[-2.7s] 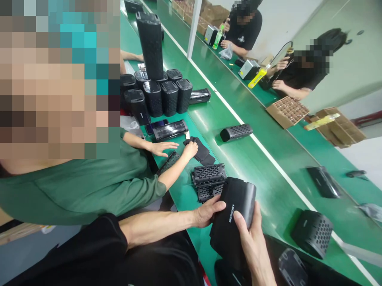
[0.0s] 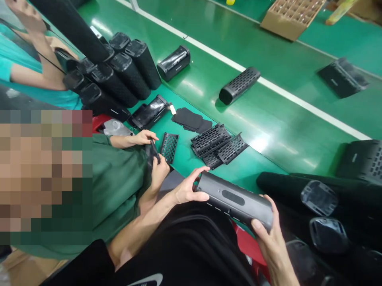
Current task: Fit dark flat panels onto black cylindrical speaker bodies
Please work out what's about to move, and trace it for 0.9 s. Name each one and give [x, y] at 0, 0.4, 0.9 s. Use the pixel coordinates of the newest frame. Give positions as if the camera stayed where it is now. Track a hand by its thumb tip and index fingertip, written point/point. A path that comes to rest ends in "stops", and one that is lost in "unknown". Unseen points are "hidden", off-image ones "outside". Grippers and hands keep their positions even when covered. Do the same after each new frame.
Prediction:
dark flat grille panel: [222, 214] [222, 215] [221, 205]
black cylindrical speaker body: [234, 201] [230, 204] [225, 200]
left hand: [210, 201]/[209, 169] [211, 193]/[209, 173] [211, 177]/[208, 174]
right hand: [253, 218]/[265, 197] [246, 216]/[255, 203] [244, 202]/[242, 198]

